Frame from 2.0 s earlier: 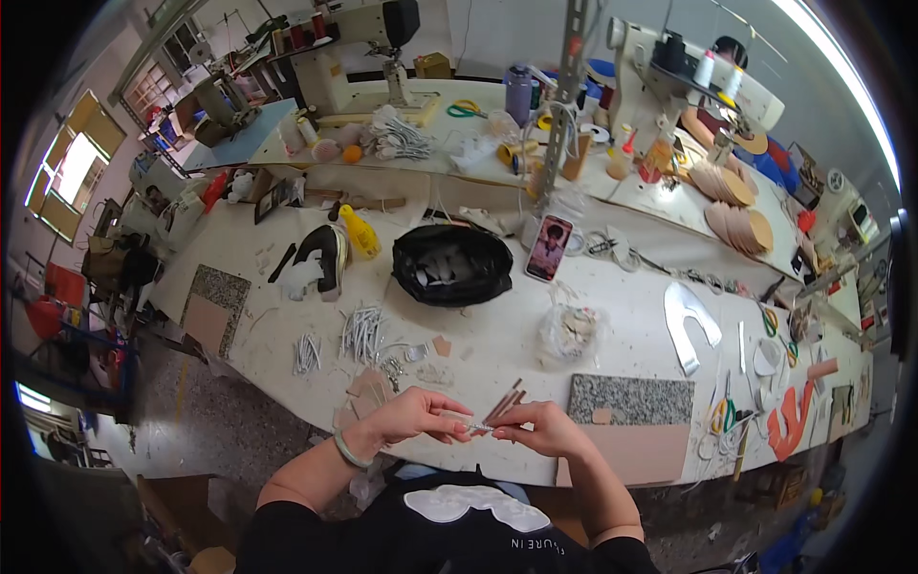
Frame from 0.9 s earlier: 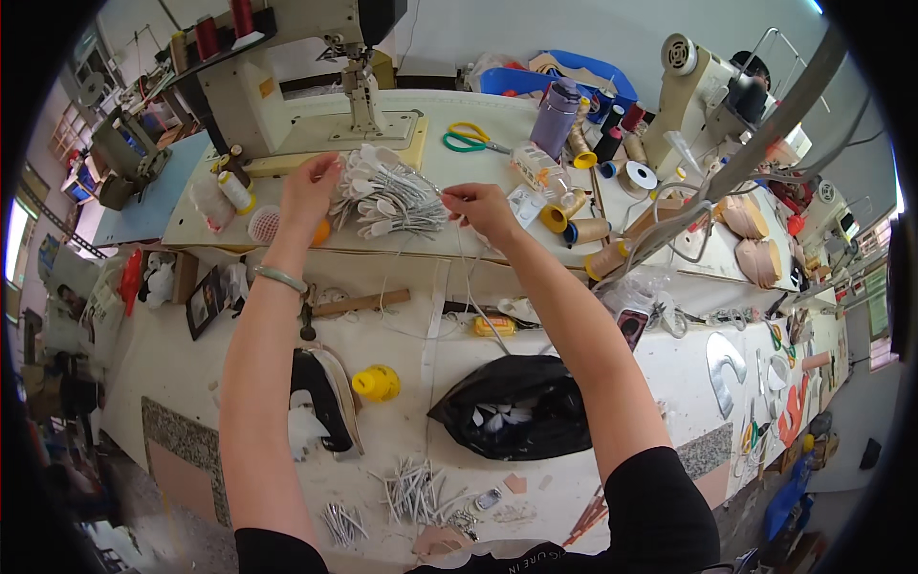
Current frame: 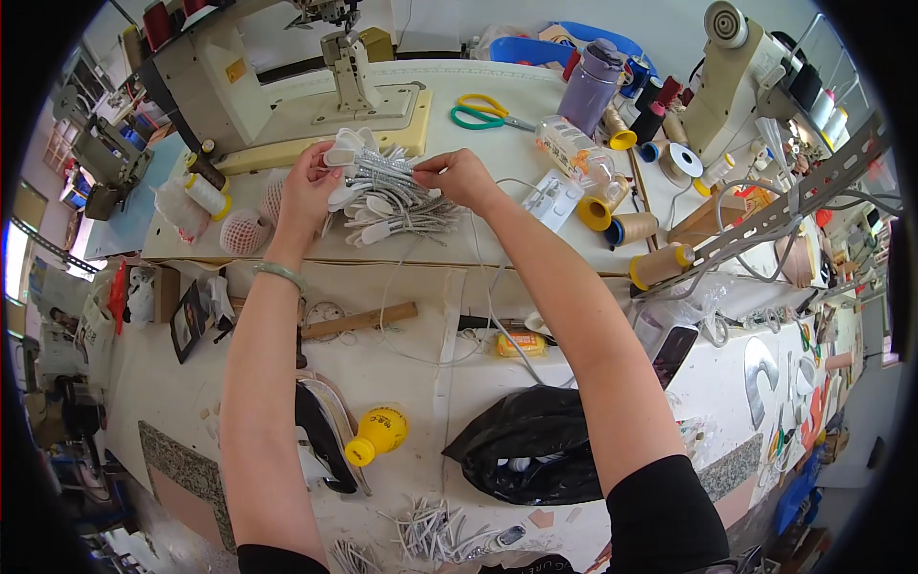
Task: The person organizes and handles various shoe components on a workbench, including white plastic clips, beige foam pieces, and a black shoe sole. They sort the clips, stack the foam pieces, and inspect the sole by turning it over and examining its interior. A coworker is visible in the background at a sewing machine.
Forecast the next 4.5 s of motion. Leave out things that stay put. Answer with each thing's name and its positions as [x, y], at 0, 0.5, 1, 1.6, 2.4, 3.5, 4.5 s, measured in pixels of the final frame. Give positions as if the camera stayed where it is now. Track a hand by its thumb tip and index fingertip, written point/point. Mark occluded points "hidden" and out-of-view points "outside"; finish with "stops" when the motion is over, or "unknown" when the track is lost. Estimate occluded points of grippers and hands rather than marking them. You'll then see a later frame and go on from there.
thin silver strap with white tab: [377, 164] [381, 163] [390, 164] [393, 159] [369, 146] [388, 150] [394, 165]
left hand: [342, 171]/[335, 146] [350, 147]/[332, 139] [354, 148]/[336, 140] [378, 159]/[385, 143] [360, 139]/[364, 132] [364, 157]/[364, 152] [366, 175]/[370, 142]
right hand: [417, 181]/[419, 174] [416, 186]/[419, 177] [429, 177]/[428, 180] [412, 173]/[416, 163] [378, 166]/[375, 159] [413, 143]/[417, 135] [426, 182]/[426, 164]

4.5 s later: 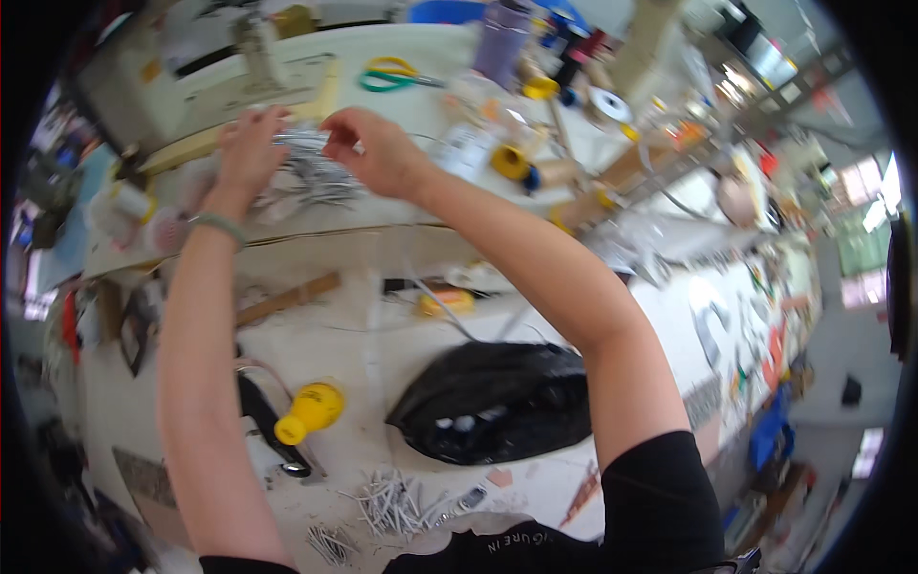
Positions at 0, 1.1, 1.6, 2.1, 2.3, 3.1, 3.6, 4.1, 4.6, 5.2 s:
small pink square patch: hidden [667, 453] [667, 453] [650, 440] [648, 453] hidden hidden hidden hidden hidden
small silver-white tab: [474, 499] [474, 499] [474, 499] [474, 499] [474, 499] [472, 493] [459, 488] [513, 497] [649, 522] [677, 448]
small silver-white tab: hidden hidden hidden hidden hidden hidden hidden hidden [657, 527] [665, 478]
left hand: [278, 152]/[280, 119] outside outside/[614, 562] [496, 520]/[482, 513] [458, 490]/[442, 483] [461, 485]/[447, 484] [454, 481]/[433, 483] [496, 492]/[482, 489] [623, 518]/[621, 506] [640, 472]/[636, 465]

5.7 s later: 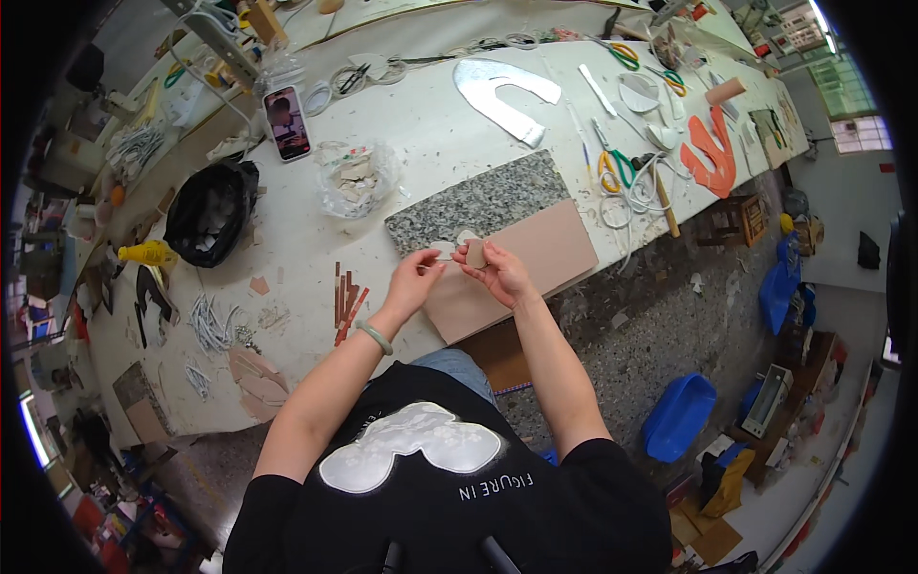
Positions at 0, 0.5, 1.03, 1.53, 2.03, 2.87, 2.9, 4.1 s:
small pink square patch: [475, 254] [438, 281] [432, 277] [440, 239] [439, 241] [442, 232] stops
small silver-white tab: [446, 260] [449, 238] stops
small pointed pink scrap: [260, 286] [260, 286] [260, 286] [260, 286] [260, 286] [259, 285] [259, 284] [244, 265]
left hand: [442, 267]/[434, 252] [431, 279]/[432, 276] [427, 272]/[428, 269] [430, 242]/[427, 225] [368, 318]/[355, 303] [272, 278]/[266, 290] [274, 278]/[267, 290] [262, 263]/[250, 269]
right hand: [490, 239]/[467, 240] [451, 263]/[449, 260] [469, 247]/[480, 239] [482, 223]/[494, 211] [444, 252]/[450, 230] [441, 293]/[445, 282] [441, 294]/[445, 283] [422, 298]/[427, 296]

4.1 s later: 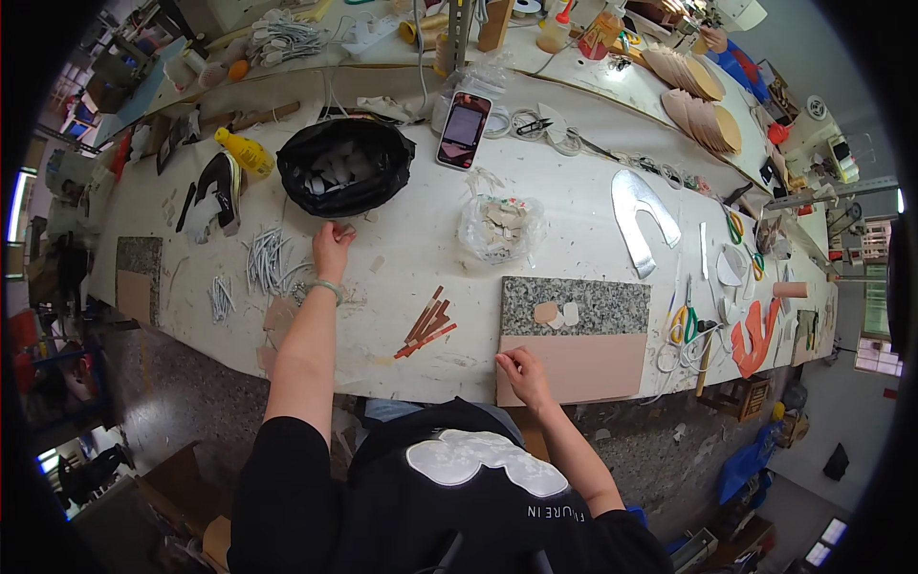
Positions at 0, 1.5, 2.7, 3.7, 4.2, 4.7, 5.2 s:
small pointed pink scrap: [341, 230] [506, 284] hidden hidden hidden hidden hidden
stack of pink shoe upper pieces: [277, 330] [277, 330] [277, 330] [277, 330] [286, 334] [232, 354] [322, 338]
cream curved lining piece: hidden hidden hidden hidden hidden [193, 369] [298, 349]
left hand: [354, 235]/[338, 232] [494, 296]/[487, 282] [376, 434]/[381, 433] [337, 448]/[332, 441] [297, 353]/[294, 342] [253, 366]/[269, 350] [342, 366]/[347, 325]
right hand: [499, 358]/[502, 357] [501, 289]/[498, 283] [547, 225]/[541, 254] [328, 347]/[339, 314] [308, 346]/[321, 329] [267, 393]/[252, 365] [373, 371]/[371, 325]

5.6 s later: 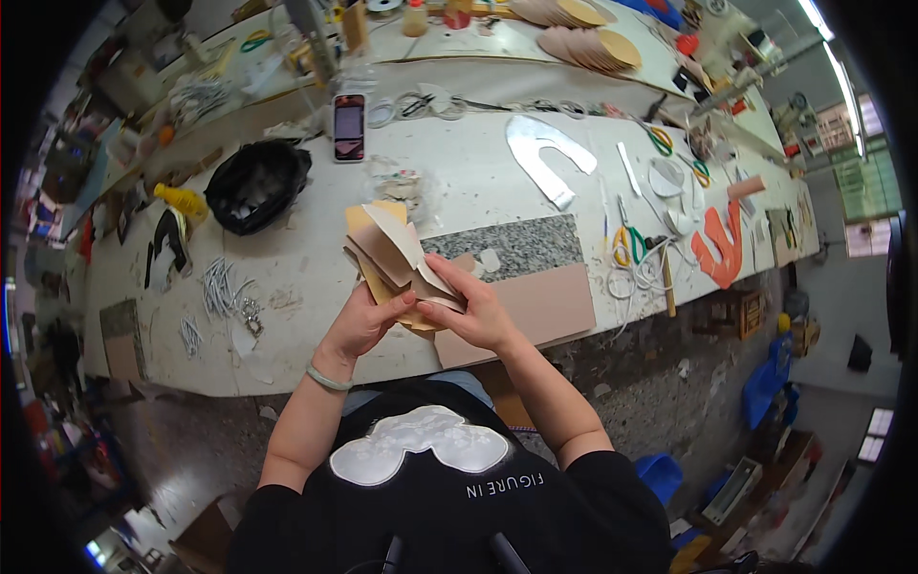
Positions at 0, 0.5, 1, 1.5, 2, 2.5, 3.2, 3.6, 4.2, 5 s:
stack of pink shoe upper pieces: [394, 263] [446, 255] [480, 266] [457, 271] [453, 260] [418, 253] [421, 273] [441, 266] [461, 248] [403, 336]
cream curved lining piece: [406, 251] [442, 256] [562, 255] stops
beige curved lining pieces: hidden hidden [456, 299] [448, 317] [451, 314] [430, 274] [552, 266] [602, 267] stops
pink curved side panel: hidden hidden hidden [452, 263] [447, 256] [538, 257] [531, 261] [528, 263] [506, 241] hidden
left hand: [409, 295]/[418, 269] [456, 280]/[462, 266] [454, 289]/[473, 264] [433, 275]/[422, 233] [444, 296]/[449, 262] [419, 296]/[424, 263] [397, 273]/[412, 261] [403, 289]/[418, 270] [434, 249]/[444, 245] [394, 340]/[411, 323]
right hand: [424, 309]/[430, 261] [471, 296]/[476, 266] [567, 268]/[554, 268] [474, 299]/[473, 274] [475, 290]/[488, 271] [551, 285]/[556, 279] [560, 257]/[570, 236] [519, 276]/[545, 252] [508, 250]/[508, 233] [422, 333]/[411, 309]

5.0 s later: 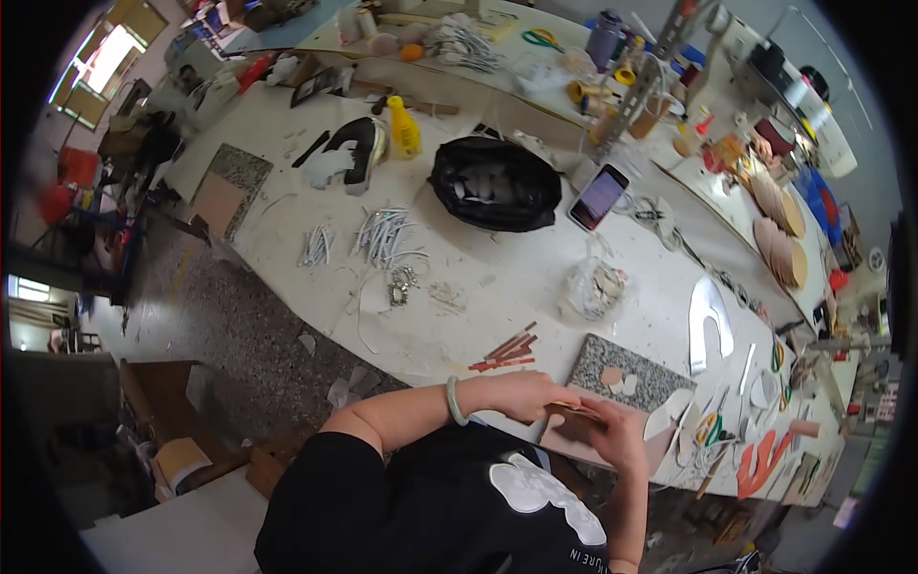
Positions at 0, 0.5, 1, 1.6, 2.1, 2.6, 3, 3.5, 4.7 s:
stack of pink shoe upper pieces: [571, 419] [574, 405] [719, 415] [812, 331] [818, 293] [818, 293] [818, 293] hidden hidden
off-white lining piece: [374, 293] [374, 293] [374, 293] [374, 293] [374, 293] [374, 293] [374, 293] [361, 312] [717, 430]
left hand: [557, 415]/[579, 411] [563, 407]/[575, 398] [616, 363]/[615, 347] [613, 379]/[620, 355] [617, 383]/[622, 359] [604, 382]/[602, 356] [391, 334]/[367, 331] [377, 324]/[346, 320] [630, 420]/[628, 401]
right hand: [582, 423]/[586, 400] [596, 422]/[592, 397] [728, 425]/[730, 409] [821, 342]/[822, 336] [784, 308]/[786, 311] [684, 390]/[679, 383] [622, 401]/[617, 394] [542, 409]/[542, 400] [702, 433]/[699, 427]

